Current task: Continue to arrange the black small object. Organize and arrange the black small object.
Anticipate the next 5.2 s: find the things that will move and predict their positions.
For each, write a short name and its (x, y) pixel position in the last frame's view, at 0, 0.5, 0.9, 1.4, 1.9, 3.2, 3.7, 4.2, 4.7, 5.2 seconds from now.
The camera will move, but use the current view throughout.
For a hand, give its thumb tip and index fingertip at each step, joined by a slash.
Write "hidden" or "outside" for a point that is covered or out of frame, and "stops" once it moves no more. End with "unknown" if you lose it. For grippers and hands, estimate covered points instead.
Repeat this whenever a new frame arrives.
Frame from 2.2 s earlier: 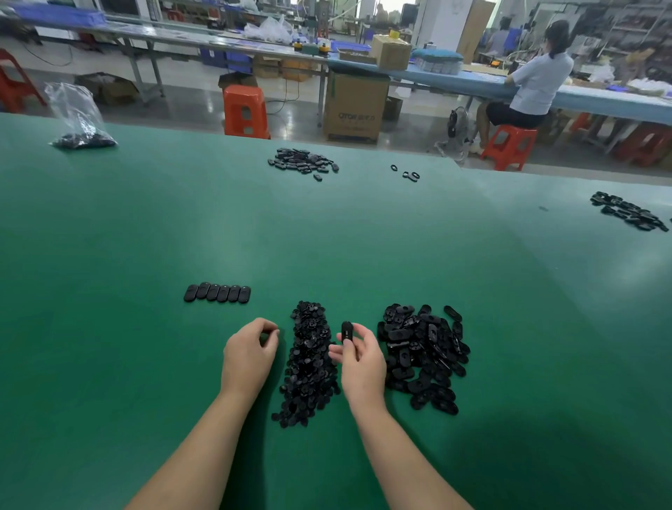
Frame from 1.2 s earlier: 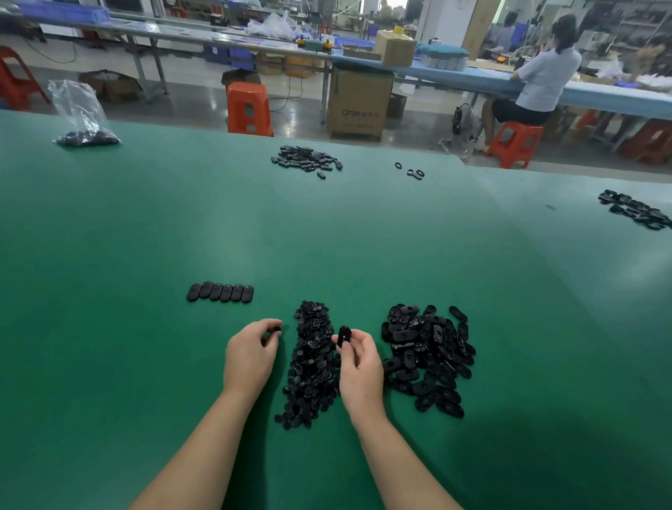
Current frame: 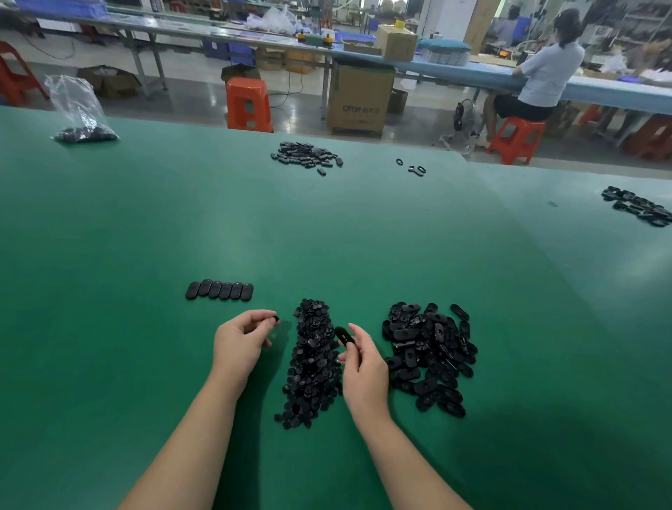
black oval plastic shell: (344, 338) (344, 335) (347, 335) (346, 334) (347, 336) (348, 337) (349, 339) (350, 339) (336, 327) (270, 323)
tiny black plastic insert: (276, 319) (302, 321) hidden hidden hidden hidden hidden hidden hidden hidden
left hand: (271, 321)/(276, 317) (299, 327)/(304, 324) (334, 334)/(342, 333) (333, 332)/(341, 332) (334, 332)/(342, 332) (338, 338)/(341, 341) (340, 342)/(339, 343) (341, 340)/(342, 342) (325, 332)/(333, 320) (273, 329)/(262, 320)
right hand: (351, 344)/(346, 326) (352, 342)/(347, 338) (351, 342)/(345, 334) (351, 342)/(346, 333) (349, 342)/(345, 335) (352, 344)/(345, 334) (350, 344)/(344, 336) (352, 343)/(346, 339) (351, 337)/(351, 327) (345, 339)/(347, 331)

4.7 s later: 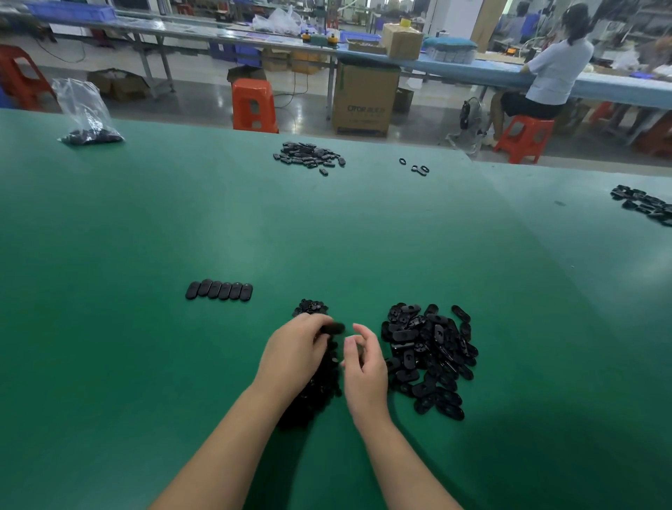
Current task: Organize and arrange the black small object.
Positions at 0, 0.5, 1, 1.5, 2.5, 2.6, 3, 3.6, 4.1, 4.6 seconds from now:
black oval plastic shell: (333, 328) (268, 324) (264, 298) (253, 293) stops
black oval plastic shell: hidden hidden hidden hidden hidden hidden hidden hidden (383, 364) (374, 344)
left hand: (322, 333)/(330, 321) (271, 329)/(260, 320) (258, 312)/(257, 291) (258, 311)/(260, 298) (272, 333)/(271, 336) (272, 334)/(272, 333) (271, 332)/(271, 334) (275, 337)/(273, 340) (274, 337)/(274, 341) (270, 332)/(272, 337)
right hand: (349, 339)/(349, 328) (343, 340)/(344, 333) (341, 341)/(340, 335) (341, 341)/(342, 334) (341, 343)/(339, 338) (341, 343)/(338, 338) (341, 346)/(333, 343) (381, 356)/(378, 340) (374, 370)/(371, 352) (374, 333)/(376, 333)

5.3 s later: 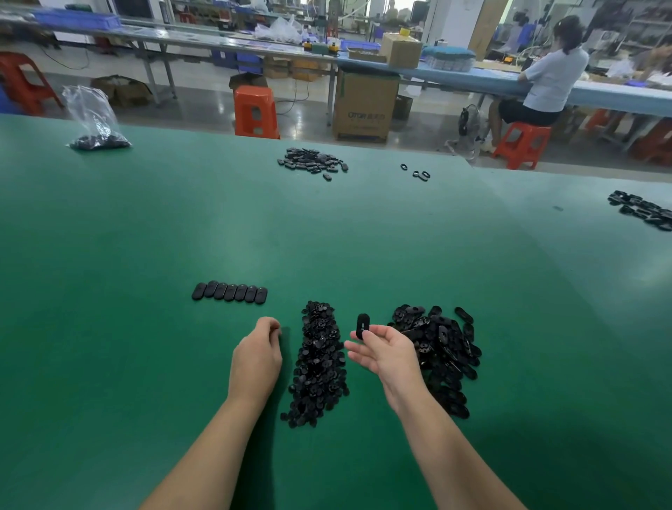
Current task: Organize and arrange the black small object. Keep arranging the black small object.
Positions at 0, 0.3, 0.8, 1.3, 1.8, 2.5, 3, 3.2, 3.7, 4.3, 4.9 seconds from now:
black oval plastic shell: (362, 326) (357, 334) (355, 339) (355, 340) (356, 340) (359, 341) (358, 343) (359, 342) (357, 343) (265, 322) (280, 313)
tiny black plastic insert: hidden (272, 324) (274, 323) (342, 332) hidden hidden hidden hidden hidden hidden hidden
left hand: (272, 331)/(276, 332) (264, 327)/(270, 326) (268, 322)/(272, 325) (336, 329)/(339, 332) (345, 331)/(345, 335) (352, 343)/(353, 342) (347, 344)/(351, 343) (348, 343)/(352, 341) (343, 339)/(351, 333) (264, 324)/(260, 322) (273, 324)/(273, 310)
right hand: (364, 333)/(362, 330) (361, 342)/(360, 334) (361, 347)/(358, 337) (361, 347)/(357, 343) (361, 347)/(355, 338) (360, 348)/(353, 341) (361, 348)/(354, 343) (360, 348)/(354, 342) (357, 346)/(353, 347) (354, 343)/(350, 340) (352, 346)/(346, 345)

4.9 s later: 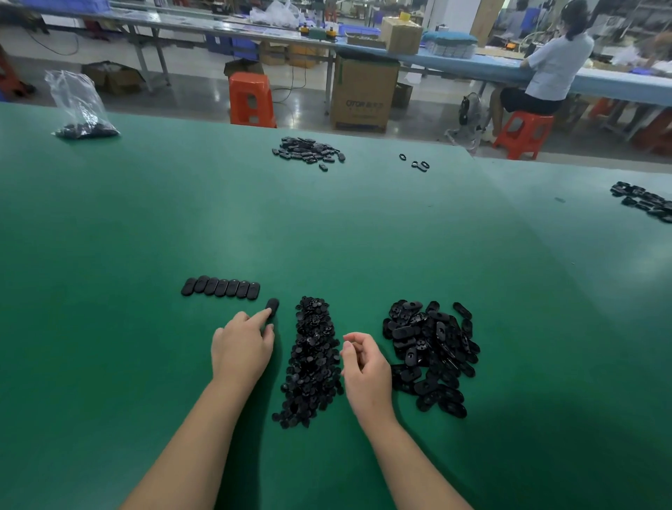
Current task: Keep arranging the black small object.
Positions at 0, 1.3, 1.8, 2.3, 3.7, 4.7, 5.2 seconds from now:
black oval plastic shell: (272, 309) (264, 293) stops
black oval plastic shell: hidden hidden (382, 362) (374, 358) (348, 348) stops
tiny black plastic insert: hidden hidden hidden hidden hidden (283, 339) (272, 330)
left hand: (265, 321)/(265, 306) (274, 347)/(285, 335) (274, 340)/(282, 333) (275, 343)/(288, 333) (282, 352)/(294, 342) (279, 342)/(282, 336) (269, 330)/(276, 332)
right hand: (347, 344)/(340, 343) (344, 350)/(337, 345) (367, 360)/(371, 337) (368, 353)/(370, 353) (345, 354)/(343, 350) (348, 352)/(345, 347) (359, 350)/(350, 336)

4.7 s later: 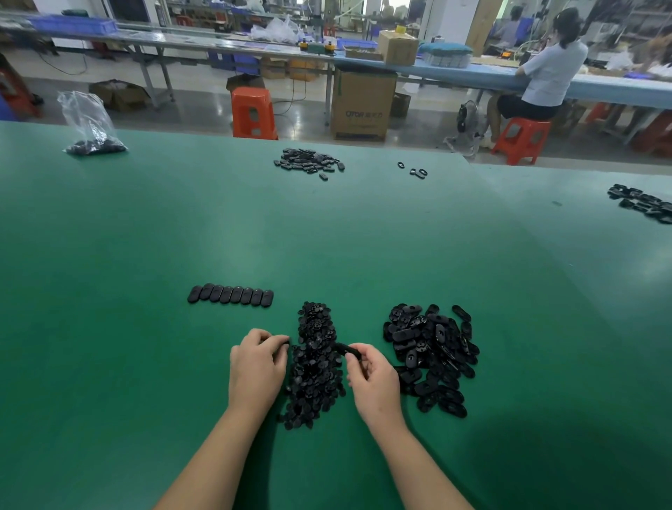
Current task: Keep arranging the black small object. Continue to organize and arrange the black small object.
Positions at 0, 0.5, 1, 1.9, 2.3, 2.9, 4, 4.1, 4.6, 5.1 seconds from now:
black oval plastic shell: (350, 350) (349, 347) (350, 346) (354, 345) (350, 344) (356, 347) (357, 347) (355, 348) (353, 349) (225, 338)
tiny black plastic insert: (287, 344) (275, 334) (299, 330) hidden hidden hidden hidden hidden hidden hidden
left hand: (282, 346)/(285, 340) (272, 335)/(279, 336) (295, 334)/(298, 327) (341, 345)/(347, 346) (349, 346)/(346, 335) (348, 349)/(350, 350) (348, 349)/(352, 347) (346, 351)/(351, 347) (344, 351)/(354, 338) (221, 342)/(218, 340)

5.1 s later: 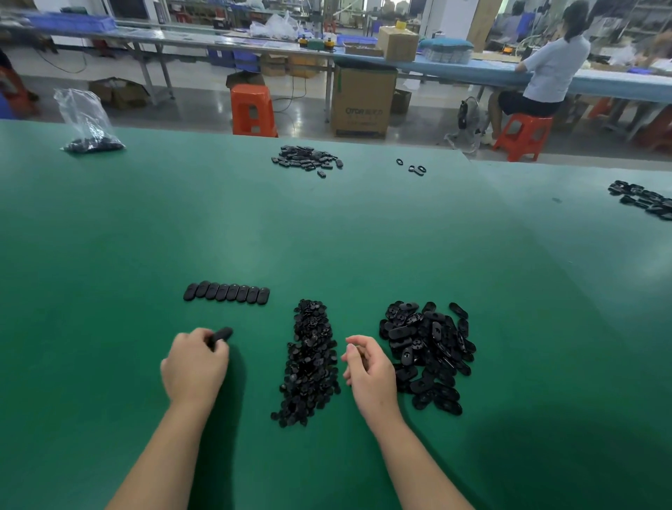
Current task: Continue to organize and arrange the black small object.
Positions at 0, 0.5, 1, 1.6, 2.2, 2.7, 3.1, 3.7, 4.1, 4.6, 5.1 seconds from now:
black oval plastic shell: (220, 335) (192, 325) (182, 310) (188, 306) stops
black oval plastic shell: hidden hidden hidden hidden hidden hidden hidden (385, 357) (373, 340) (363, 332) (351, 341)
left hand: (217, 339)/(214, 337) (193, 340)/(187, 327) (187, 323)/(179, 311) (192, 318)/(186, 304) (207, 317)/(207, 304) (285, 340)/(287, 332) (280, 348)/(290, 343) (283, 342)/(283, 342) (274, 335)/(276, 341) (265, 335)/(272, 331) (261, 332)/(269, 318)
right hand: (350, 347)/(344, 343) (348, 350)/(341, 348) (347, 351)/(340, 348) (347, 351)/(339, 349) (347, 351)/(338, 349) (340, 355)/(333, 353) (378, 365)/(376, 348) (379, 349)/(378, 350) (375, 337)/(375, 334) (372, 336)/(367, 333) (358, 348)/(351, 335)

